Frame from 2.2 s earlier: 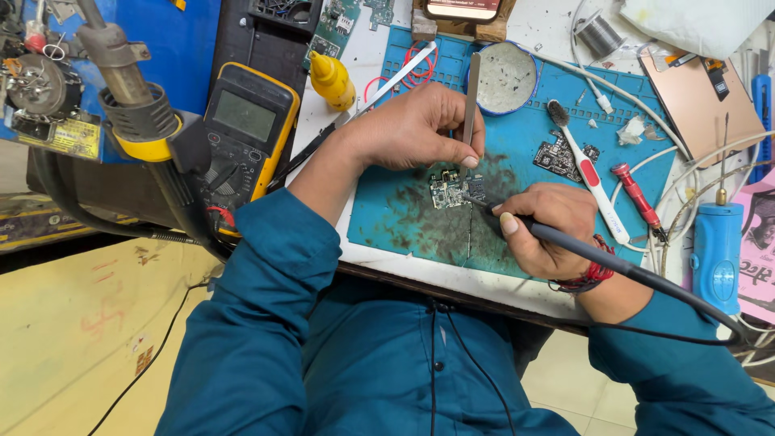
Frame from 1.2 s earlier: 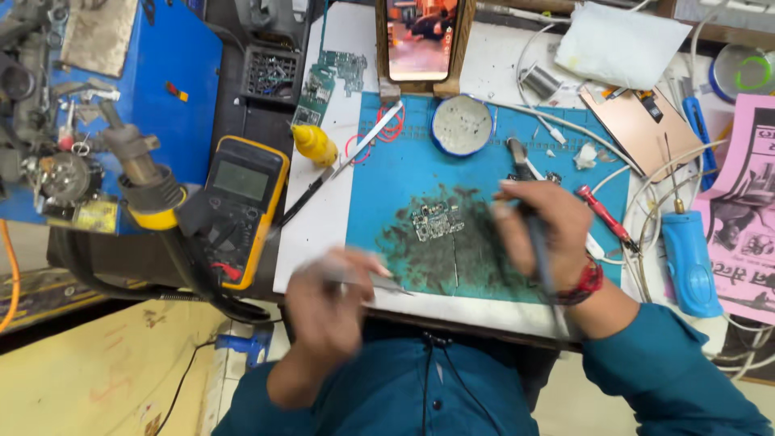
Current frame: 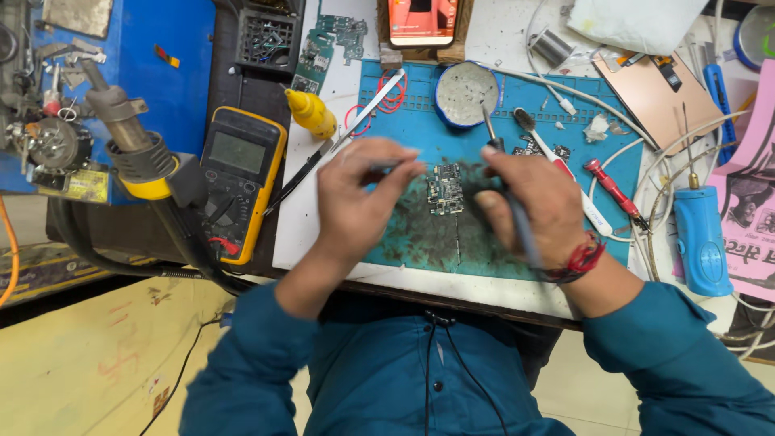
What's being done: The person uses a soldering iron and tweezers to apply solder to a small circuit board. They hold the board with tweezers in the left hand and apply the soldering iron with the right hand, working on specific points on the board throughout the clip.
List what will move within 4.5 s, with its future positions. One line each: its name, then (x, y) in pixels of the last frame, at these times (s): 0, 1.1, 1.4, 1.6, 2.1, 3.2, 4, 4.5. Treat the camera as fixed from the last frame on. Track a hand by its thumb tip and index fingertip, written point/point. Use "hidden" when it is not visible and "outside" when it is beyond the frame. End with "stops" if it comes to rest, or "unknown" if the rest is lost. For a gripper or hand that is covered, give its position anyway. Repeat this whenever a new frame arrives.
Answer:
black soldering iron: (515, 203) (510, 225) stops
metal tweezers: (385, 165) (411, 120) stops
left hand: (414, 164)/(410, 154) (437, 137)/(429, 140) stops
right hand: (482, 194)/(487, 154) (474, 204)/(478, 202) stops

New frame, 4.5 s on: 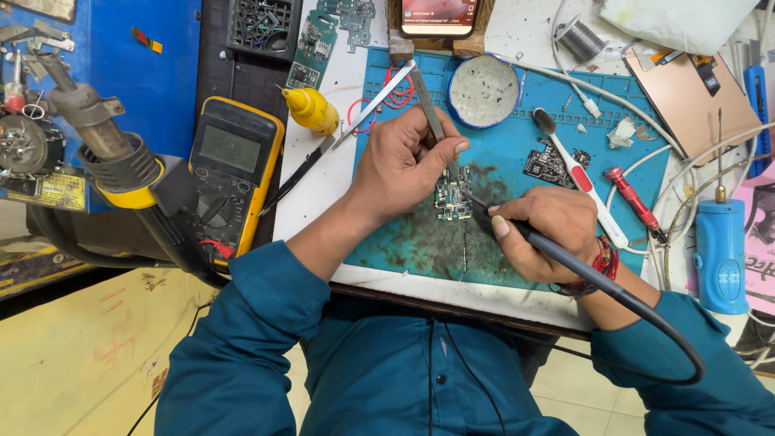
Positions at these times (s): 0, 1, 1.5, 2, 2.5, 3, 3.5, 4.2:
black soldering iron: (539, 241) (525, 213) (471, 216) (542, 207) (546, 228) (542, 236) stops
metal tweezers: (434, 121) (394, 139) (356, 204) (394, 178) (405, 183) stops
left hand: (462, 144)/(452, 145) (426, 150)/(415, 148) (386, 204)/(386, 185) (429, 181)/(429, 168) (436, 184)/(435, 180) stops
right hand: (499, 217)/(504, 215) (489, 196)/(494, 171) (438, 219)/(454, 165) (510, 197)/(530, 156) (494, 202)/(505, 194) (493, 217)/(503, 209) stops

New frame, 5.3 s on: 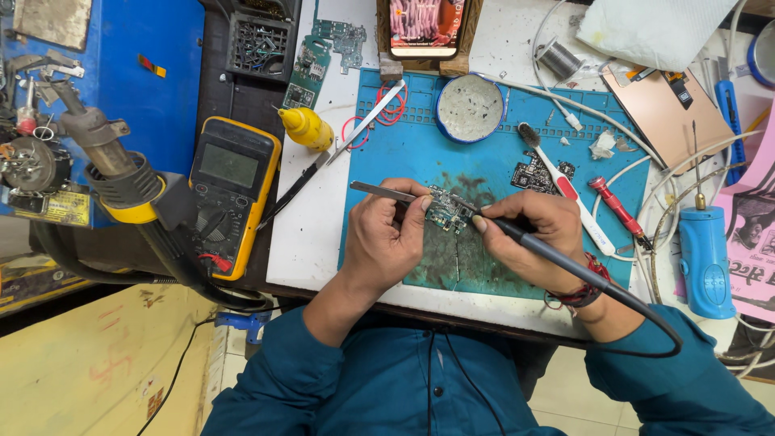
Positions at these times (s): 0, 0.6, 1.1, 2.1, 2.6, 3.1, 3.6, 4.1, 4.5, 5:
black soldering iron: (528, 241) (526, 242) (529, 241) (529, 241) (529, 241) (531, 237) (501, 260) (521, 231) (491, 233) (532, 239)
right hand: (481, 224)/(488, 216) (481, 225)/(488, 218) (480, 226)/(489, 217) (480, 225)/(489, 217) (481, 224)/(490, 217) (483, 212)/(486, 196) (461, 249)/(459, 226) (486, 219)/(500, 180) (463, 228)/(465, 193) (493, 220)/(501, 208)

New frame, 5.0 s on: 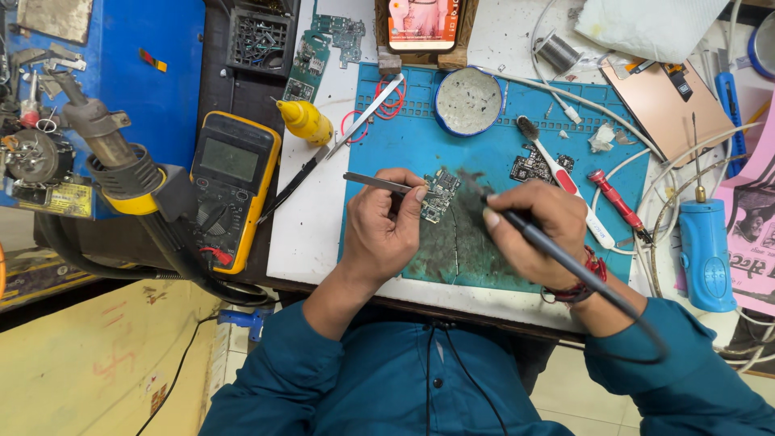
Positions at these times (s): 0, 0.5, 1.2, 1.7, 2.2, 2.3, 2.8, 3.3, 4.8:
black soldering iron: (530, 233) (523, 244) (520, 246) (519, 248) (516, 248) (519, 247) (517, 247) (516, 247) (523, 229)
right hand: (492, 214)/(499, 202) (486, 232)/(487, 221) (484, 233)/(484, 222) (482, 234)/(482, 223) (482, 236)/(481, 224) (482, 233)/(482, 222) (481, 234)/(479, 223) (479, 233)/(479, 222) (479, 221)/(487, 208)

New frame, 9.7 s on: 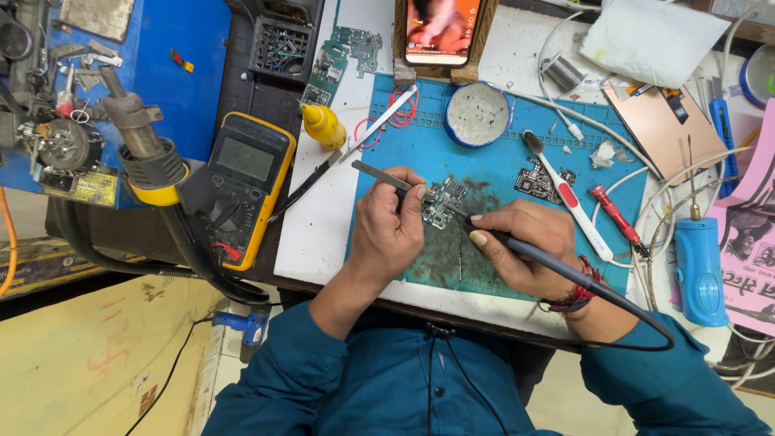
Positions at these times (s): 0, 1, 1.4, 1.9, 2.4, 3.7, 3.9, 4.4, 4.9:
black soldering iron: (516, 245) (517, 247) (513, 248) (515, 248) (516, 248) (485, 232) (478, 239) (503, 227) (538, 243)
metal tweezers: (392, 180) (394, 182) (392, 181) (392, 181) (393, 181) (358, 197) (365, 191) (390, 193) (393, 196)
left hand: (421, 186)/(417, 182) (423, 187)/(418, 185) (421, 186)/(417, 185) (421, 186)/(417, 184) (420, 186)/(418, 184) (396, 197)/(390, 190) (402, 193)/(395, 186) (422, 195)/(417, 188) (427, 199)/(423, 193)
right hand: (473, 235)/(479, 222) (475, 235)/(480, 224) (473, 236)/(478, 224) (474, 235)/(479, 223) (476, 234)/(480, 223) (470, 224)/(455, 192) (467, 230)/(449, 197) (468, 227)/(489, 179) (498, 224)/(501, 213)

